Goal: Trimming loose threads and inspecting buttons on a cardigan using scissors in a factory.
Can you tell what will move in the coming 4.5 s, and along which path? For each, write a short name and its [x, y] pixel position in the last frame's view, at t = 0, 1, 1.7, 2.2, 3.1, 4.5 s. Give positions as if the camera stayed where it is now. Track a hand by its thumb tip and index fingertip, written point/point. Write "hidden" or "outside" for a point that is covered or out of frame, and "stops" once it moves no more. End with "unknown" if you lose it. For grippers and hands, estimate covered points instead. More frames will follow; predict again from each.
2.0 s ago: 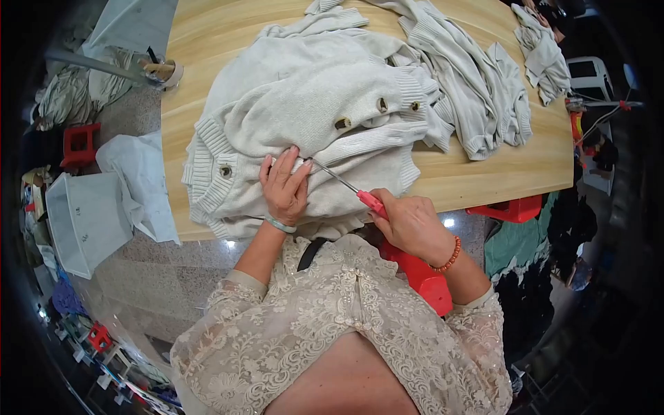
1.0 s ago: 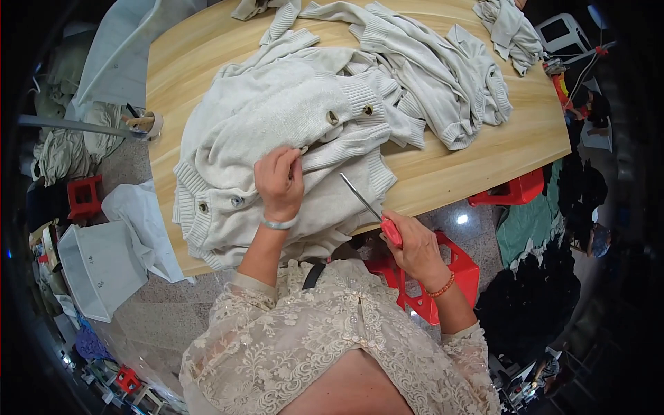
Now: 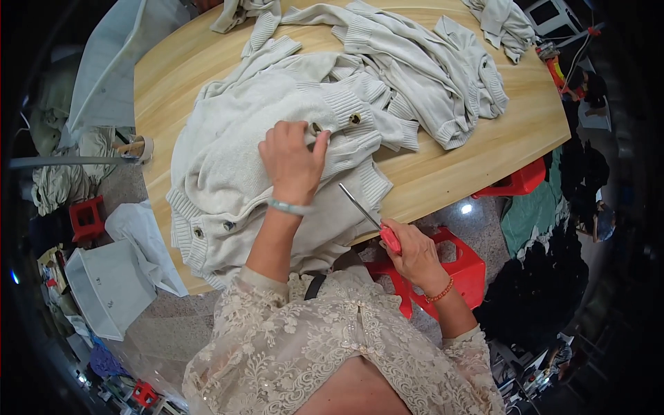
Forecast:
red-handled metal tool: [376, 223] [380, 222] [394, 225] [437, 255] hidden hidden
cream buttoned knit cardigan: [272, 161] [284, 159] [299, 154] [328, 179] [345, 196] [257, 163]
left hand: [320, 138]/[307, 126] [345, 135]/[338, 119] [334, 146]/[339, 145] [312, 164]/[317, 152] [326, 201]/[336, 187] [295, 203]/[284, 174]
right hand: [391, 245]/[389, 219] [393, 242]/[395, 219] [403, 246]/[407, 225] [427, 270]/[433, 273] [437, 297]/[445, 298] [303, 179]/[305, 176]

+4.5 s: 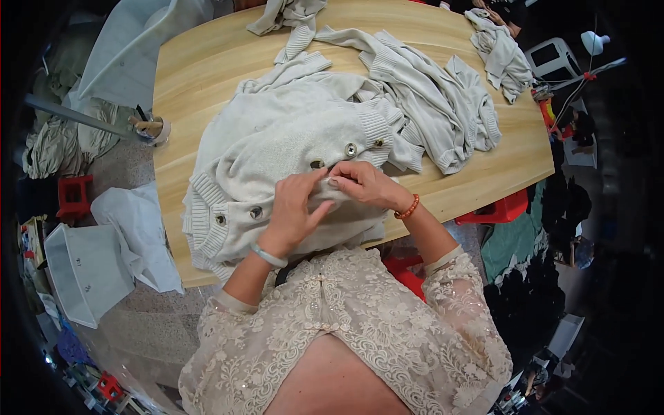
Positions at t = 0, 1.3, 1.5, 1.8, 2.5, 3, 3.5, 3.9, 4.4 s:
cream buttoned knit cardigan: [296, 161] [285, 154] [282, 159] [260, 166] [280, 161] [313, 151] [320, 137] [329, 149] [335, 140]
left hand: [326, 201]/[322, 174] [320, 174]/[312, 161] [329, 167]/[324, 164] [324, 161]/[322, 159] [312, 171]/[316, 166] [334, 165]/[328, 158] [348, 152]/[344, 151] [341, 162]/[341, 153] [333, 160]/[339, 158]
right hand: [336, 181]/[335, 180] [343, 188]/[339, 180] [342, 183]/[337, 173] [337, 175]/[329, 155] [339, 169]/[325, 163] [371, 177]/[371, 171] [358, 170]/[359, 162] [345, 169]/[348, 154] [348, 171]/[344, 159]

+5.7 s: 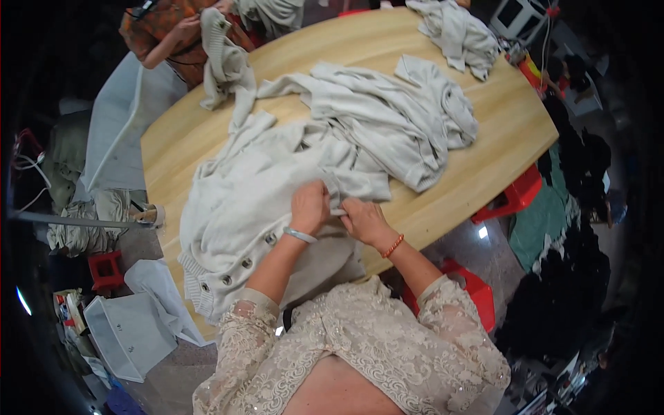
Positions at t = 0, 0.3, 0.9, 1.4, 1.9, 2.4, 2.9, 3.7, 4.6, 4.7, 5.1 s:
cream buttoned knit cardigan: [268, 207] [265, 215] [264, 221] [264, 227] [266, 240] [252, 248] [321, 196] [154, 165] hidden hidden hidden
cream buttoned knit cardigan: hidden hidden hidden hidden hidden hidden [225, 252] [225, 252] [229, 245] [210, 251] [237, 240]
left hand: [326, 196]/[323, 193] [335, 198]/[333, 197] [322, 212]/[325, 206] [321, 214]/[323, 206] [248, 275]/[223, 261] [213, 296]/[213, 293] [317, 272]/[263, 247] [39, 144]/[55, 141] [195, 284]/[195, 273] [156, 278]/[154, 266] [209, 300]/[202, 286]
right hand: [344, 217]/[346, 210] [340, 213]/[340, 199] [345, 209]/[335, 202] [341, 219]/[338, 216] [357, 182]/[353, 173] [284, 249]/[260, 231] [332, 218]/[319, 200] [301, 184]/[294, 164] [321, 167]/[315, 164] [278, 128]/[269, 125] [312, 176]/[301, 162]

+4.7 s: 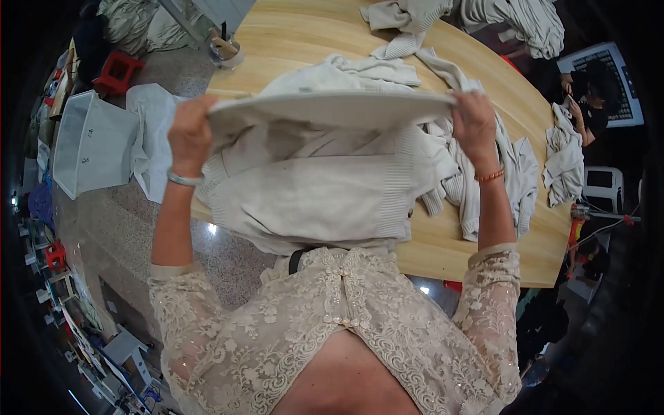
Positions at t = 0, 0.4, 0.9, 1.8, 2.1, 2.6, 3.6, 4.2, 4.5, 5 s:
cream buttoned knit cardigan: [327, 145] [332, 151] [331, 153] [308, 154] [293, 158] [288, 159] [302, 161] [303, 160] [299, 165] [299, 143]
left hand: [201, 112]/[213, 99] [229, 175]/[235, 158] [219, 204]/[213, 192] [249, 191]/[249, 185] [248, 195]/[248, 190] [242, 154]/[246, 158] [246, 190]/[250, 176] [247, 178]/[251, 175] [239, 177]/[244, 175] [267, 181]/[272, 173]
right hand: [455, 109]/[453, 100] [424, 158]/[429, 142] [400, 175]/[406, 178] [274, 196]/[269, 177] [257, 197]/[259, 188] [256, 197]/[256, 191] [257, 189]/[254, 172] [269, 183]/[259, 174] [266, 191]/[266, 182] [279, 183]/[280, 177]

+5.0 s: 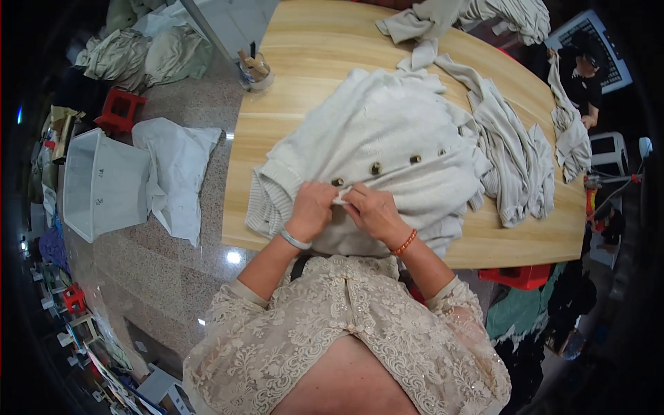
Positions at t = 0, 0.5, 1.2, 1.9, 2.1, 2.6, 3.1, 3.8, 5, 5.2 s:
cream buttoned knit cardigan: [371, 164] [377, 165] [370, 164] [373, 168] [373, 168] [375, 166] [379, 163] [376, 169] [381, 164] [392, 167]
left hand: [331, 204]/[335, 196] [352, 184]/[349, 183] [357, 188]/[358, 186] [352, 192]/[352, 188] [351, 194]/[347, 188] [379, 178]/[375, 172] [389, 176]/[389, 175] [394, 187]/[394, 183] [371, 185]/[362, 182] [390, 176]/[389, 169]
right hand: [349, 205]/[349, 199] [360, 203]/[358, 197] [362, 199]/[358, 183] [372, 196]/[361, 190] [377, 197]/[374, 192] [399, 190]/[398, 184] [398, 189]/[397, 176] [399, 191]/[396, 174] [409, 189]/[416, 185] [427, 190]/[429, 185]

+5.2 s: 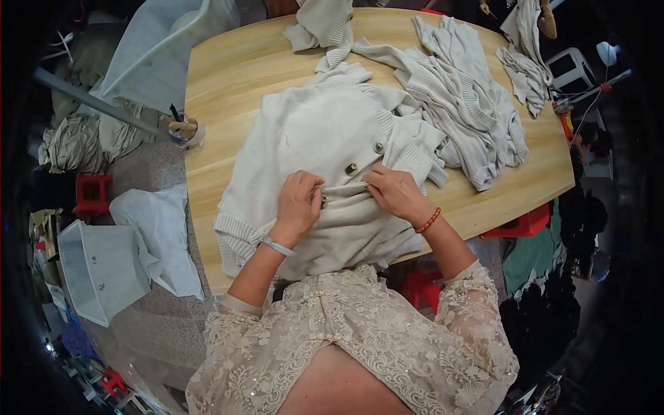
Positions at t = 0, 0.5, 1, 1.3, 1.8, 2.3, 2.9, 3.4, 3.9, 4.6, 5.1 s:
cream buttoned knit cardigan: [324, 178] [314, 183] [310, 184] [309, 182] [308, 183] [332, 180] [325, 172] [310, 181] [334, 171] [340, 166] [345, 165]
left hand: [324, 189]/[321, 182] [361, 176]/[356, 176] [361, 184]/[360, 177] [355, 181]/[355, 176] [345, 185]/[349, 182] [348, 184]/[345, 175] [378, 160]/[372, 165] [378, 171]/[378, 165] [364, 177]/[367, 176] [394, 162]/[390, 154] [407, 159]/[403, 159]
right hand: [368, 188]/[369, 182] [369, 190]/[364, 180] [370, 183]/[361, 169] [373, 180]/[360, 172] [369, 190]/[360, 189] [394, 184]/[397, 181] [385, 175]/[385, 160] [392, 173]/[385, 163] [382, 186]/[379, 182] [408, 184]/[413, 180] [409, 173]/[414, 163]

